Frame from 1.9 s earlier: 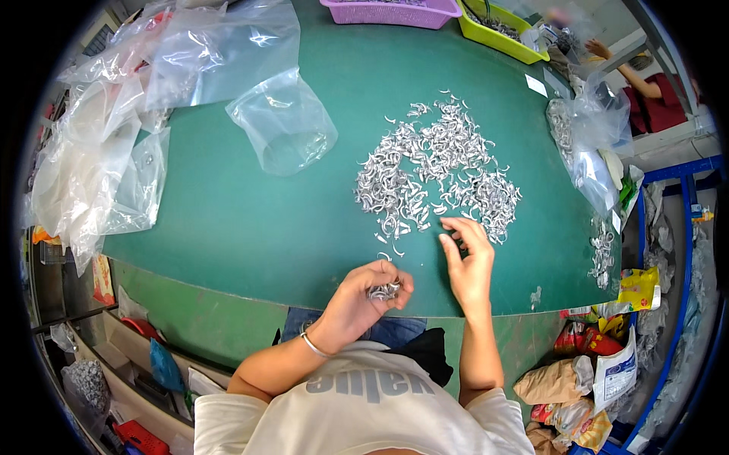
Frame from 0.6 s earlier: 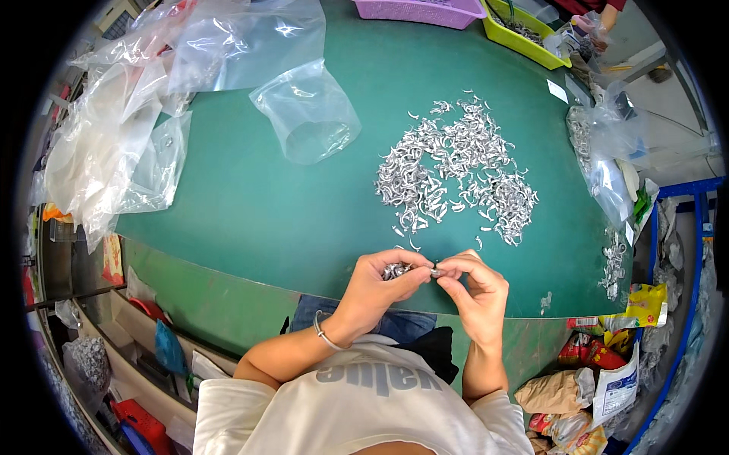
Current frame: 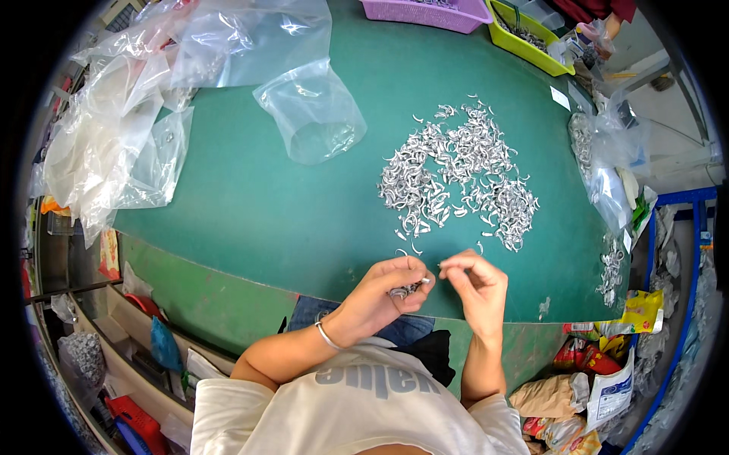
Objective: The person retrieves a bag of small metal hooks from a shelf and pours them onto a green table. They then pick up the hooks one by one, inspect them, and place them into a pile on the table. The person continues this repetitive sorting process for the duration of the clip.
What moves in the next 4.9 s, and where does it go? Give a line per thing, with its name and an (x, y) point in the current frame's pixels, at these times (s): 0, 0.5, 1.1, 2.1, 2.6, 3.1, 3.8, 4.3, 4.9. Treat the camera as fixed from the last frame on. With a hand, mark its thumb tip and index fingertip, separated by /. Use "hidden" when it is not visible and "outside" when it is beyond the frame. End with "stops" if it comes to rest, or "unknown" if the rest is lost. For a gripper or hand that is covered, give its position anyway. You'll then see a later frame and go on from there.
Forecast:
handful of small metal hooks: (403, 290) (401, 247) (387, 190) (386, 194) (388, 191) (389, 190) (410, 241) (411, 250) (413, 261)
small curved metal hook: hidden hidden hidden hidden hidden hidden hidden (477, 211) (461, 259)
left hand: (416, 265)/(425, 279) (404, 218)/(414, 230) (391, 164)/(399, 174) (387, 172)/(395, 182) (390, 171)/(399, 180) (395, 165)/(398, 181) (427, 209)/(436, 219) (432, 238)/(438, 241) (452, 264)/(453, 253)
right hand: (445, 270)/(446, 262) (440, 237)/(443, 212) (519, 67)/(528, 45) (460, 30)/(462, 26) (505, 26)/(508, 27) (452, 186)/(451, 157) (471, 200)/(471, 197) (476, 216)/(477, 215) (472, 261)/(472, 259)

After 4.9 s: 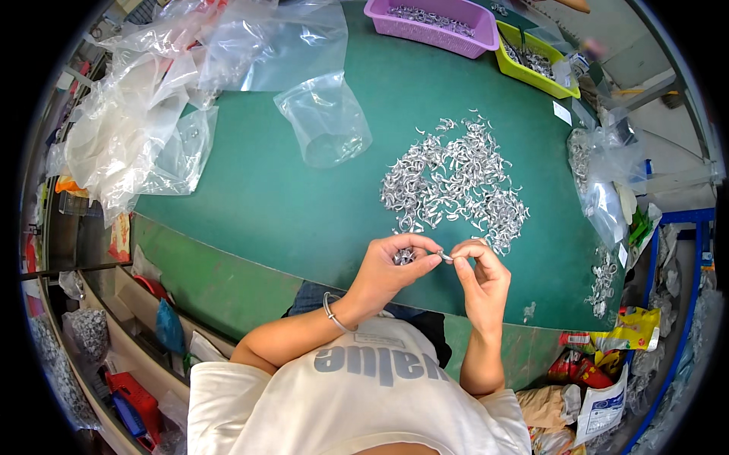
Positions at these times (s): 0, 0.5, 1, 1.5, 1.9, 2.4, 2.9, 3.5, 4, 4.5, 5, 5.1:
handful of small metal hooks: (403, 256) (407, 262) (409, 267) (412, 267) (402, 270) (401, 267) (413, 260) (411, 248) (411, 258) (411, 258) (408, 277) (408, 276)
small curved metal hook: (445, 257) (447, 265) (450, 270) (449, 269) (430, 255) hidden hidden hidden hidden hidden hidden hidden
small curved metal hook: hidden hidden hidden hidden hidden hidden (445, 235) (449, 248) (447, 260) (449, 260) hidden hidden
left hand: (437, 260)/(439, 251) (438, 266)/(442, 261) (440, 275)/(442, 267) (442, 272)/(443, 270) (420, 250)/(425, 258) (413, 248)/(417, 263) (426, 233)/(433, 243) (438, 252)/(444, 241) (441, 266)/(443, 257) (438, 263)/(442, 262) (423, 262)/(423, 272) (424, 263)/(425, 273)
right hand: (454, 259)/(455, 257) (457, 265)/(453, 261) (452, 276)/(453, 267) (448, 275)/(453, 268) (456, 237)/(455, 230) (450, 201)/(452, 197) (450, 242)/(451, 235) (452, 253)/(460, 241) (452, 262)/(455, 252) (451, 263)/(451, 259) (459, 202)/(466, 189) (447, 195)/(463, 174)

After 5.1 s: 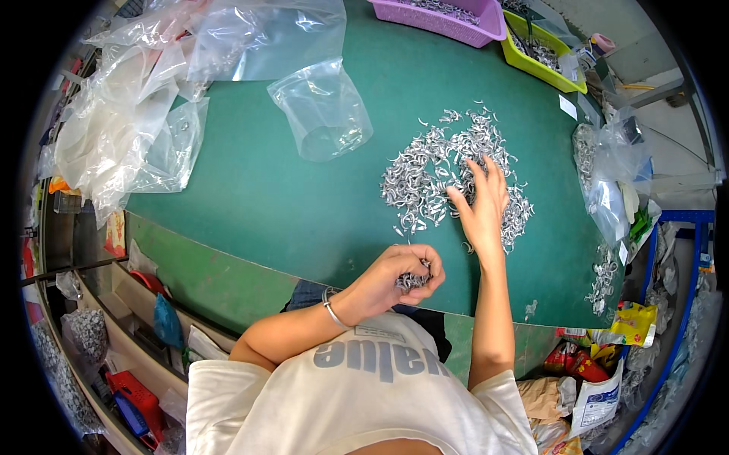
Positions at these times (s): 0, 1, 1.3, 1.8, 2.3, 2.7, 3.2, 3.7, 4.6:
handful of small metal hooks: (411, 280) (406, 267) (408, 267) (410, 252) (409, 259) (409, 266) (409, 270) (406, 276) (411, 273)
small curved metal hook: hidden (467, 221) (461, 233) (447, 254) (452, 262) (452, 272) (456, 273) (435, 266) hidden
left hand: (428, 267)/(428, 276) (423, 240)/(435, 255) (429, 243)/(439, 242) (437, 253)/(442, 250) (441, 264)/(446, 256) (440, 272)/(443, 270) (440, 272)/(444, 276) (428, 253)/(431, 267) (427, 258)/(441, 259)
right hand: (451, 191)/(468, 169) (468, 226)/(471, 225) (462, 237)/(466, 232) (445, 261)/(450, 253) (452, 267)/(456, 259) (454, 276)/(457, 268) (459, 274)/(455, 273) (463, 257)/(453, 264) (460, 217)/(470, 201)

